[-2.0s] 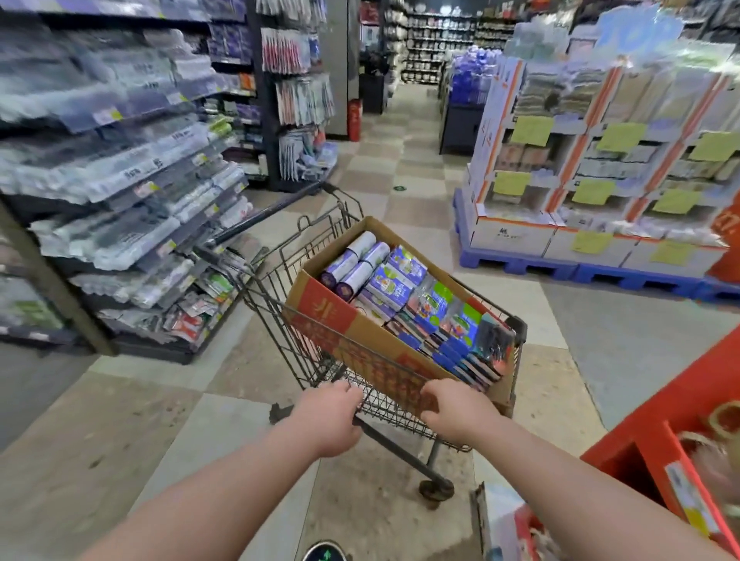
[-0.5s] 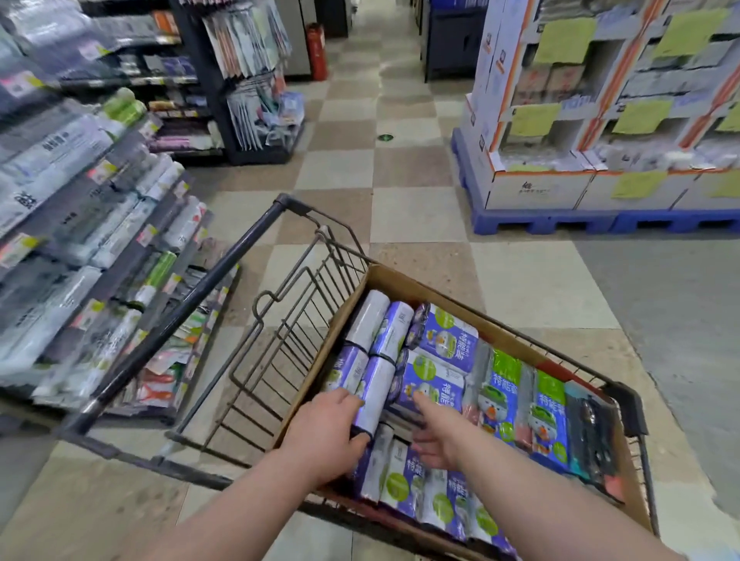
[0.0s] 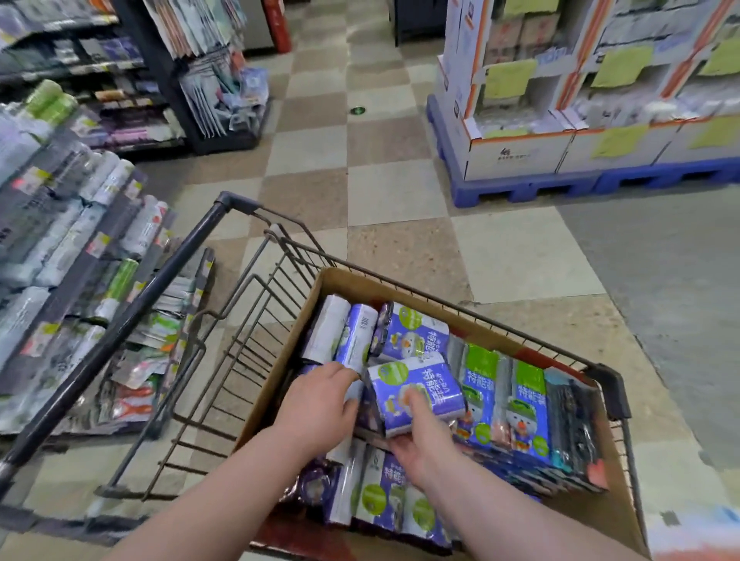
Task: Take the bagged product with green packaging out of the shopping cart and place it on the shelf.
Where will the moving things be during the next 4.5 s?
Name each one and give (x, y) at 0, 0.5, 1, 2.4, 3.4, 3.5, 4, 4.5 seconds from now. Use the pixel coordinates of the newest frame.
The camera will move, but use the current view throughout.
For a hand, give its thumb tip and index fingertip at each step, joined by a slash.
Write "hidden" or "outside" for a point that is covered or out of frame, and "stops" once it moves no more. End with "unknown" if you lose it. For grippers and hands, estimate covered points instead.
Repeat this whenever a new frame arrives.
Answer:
purple twin-roll pack: (416, 392) (495, 403) (492, 404) outside hidden hidden hidden hidden
purple twin-roll pack: (413, 334) (425, 341) (416, 367) outside hidden hidden hidden hidden
left hand: (360, 394)/(354, 377) (414, 335)/(415, 309) (407, 358)/(409, 326) outside unknown
right hand: (395, 390)/(391, 398) (490, 400)/(493, 409) (492, 399)/(495, 408) outside unknown

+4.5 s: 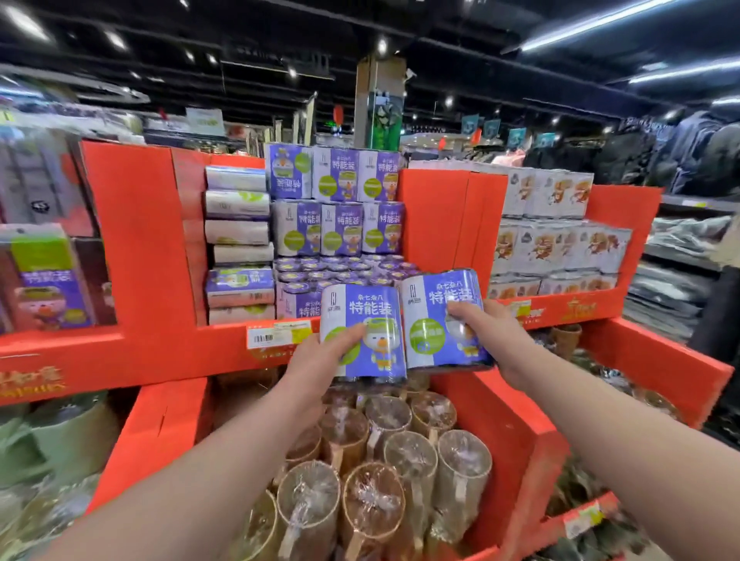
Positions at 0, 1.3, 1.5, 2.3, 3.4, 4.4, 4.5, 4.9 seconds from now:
purple twin-roll pack: (444, 320) (424, 272) (422, 272) (418, 274) (408, 295) (415, 291) stops
purple twin-roll pack: (363, 331) (348, 234) (344, 235) (348, 236) (358, 231) (327, 157) (313, 156) (293, 154)
left hand: (370, 322)/(358, 330) (335, 235)/(329, 239) (333, 236)/(325, 241) (338, 237)/(332, 243) (354, 232)/(340, 236) (329, 275)/(323, 274) stops
right hand: (444, 307)/(448, 311) (432, 273)/(429, 240) (425, 272)/(418, 237) (415, 283)/(412, 240) (406, 301)/(391, 266) (330, 156)/(335, 124) (315, 156)/(317, 120) (291, 152)/(293, 120)

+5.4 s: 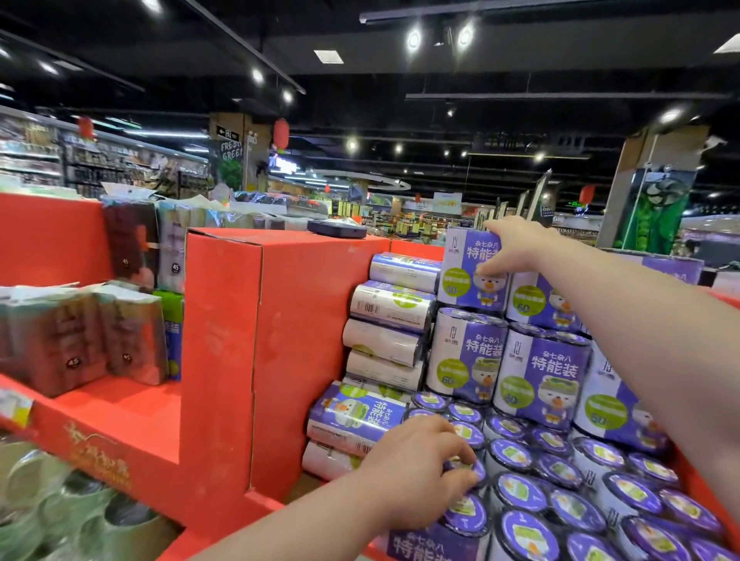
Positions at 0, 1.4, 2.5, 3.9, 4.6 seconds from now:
left hand: (477, 463)/(473, 450) (470, 456)/(448, 440) unknown
right hand: (473, 271)/(485, 233) (535, 439)/(522, 415) unknown

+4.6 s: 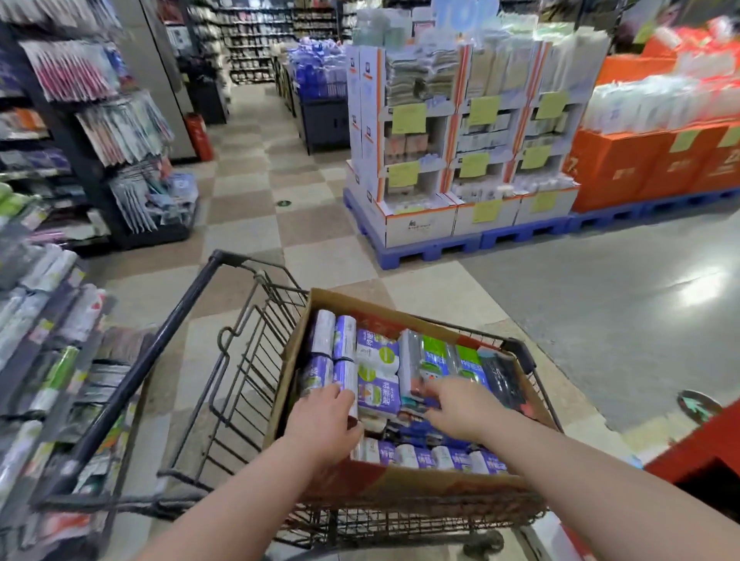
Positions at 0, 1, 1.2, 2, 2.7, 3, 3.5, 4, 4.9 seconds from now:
purple twin-roll pack: (346, 382) (351, 395) (364, 391) (422, 381) outside outside hidden hidden hidden
purple twin-roll pack: (317, 376) (317, 377) (318, 380) (362, 373) (592, 503) outside hidden hidden hidden
left hand: (364, 418)/(351, 393) (348, 388)/(292, 372) (340, 384)/(290, 363) (362, 368)/(356, 366) (604, 505)/(593, 476) outside unknown
right hand: (426, 406)/(423, 390) (349, 379)/(359, 379) (361, 374)/(365, 379) (416, 365)/(429, 370) outside outside unknown

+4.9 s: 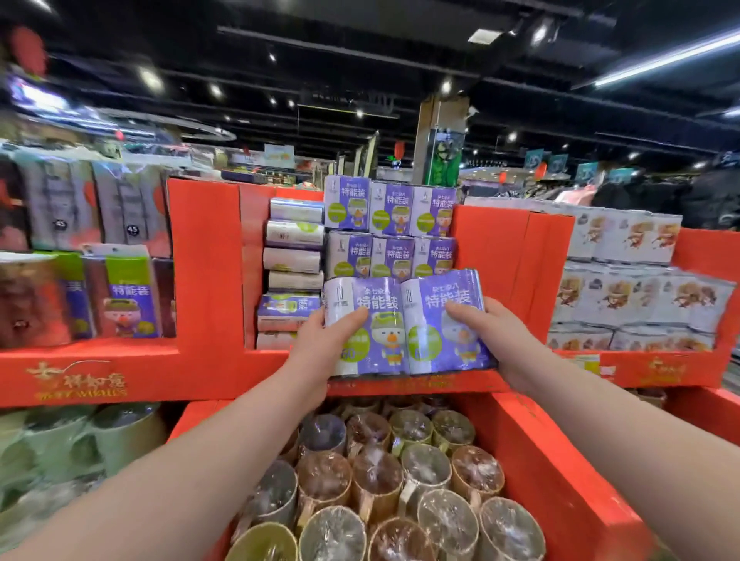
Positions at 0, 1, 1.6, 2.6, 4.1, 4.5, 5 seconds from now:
purple twin-roll pack: (447, 322) (358, 264) (357, 262) (352, 262) (352, 262) hidden hidden
purple twin-roll pack: (364, 326) (330, 243) (337, 242) (398, 260) (435, 277) hidden hidden
left hand: (371, 307)/(360, 304) (311, 250)/(305, 240) (326, 249)/(318, 239) (381, 309)/(367, 293) (266, 542)/(223, 520) unknown
right hand: (445, 307)/(438, 310) (362, 260)/(370, 256) (363, 234)/(372, 238) (394, 274)/(409, 260) (298, 523)/(282, 508) outside unknown

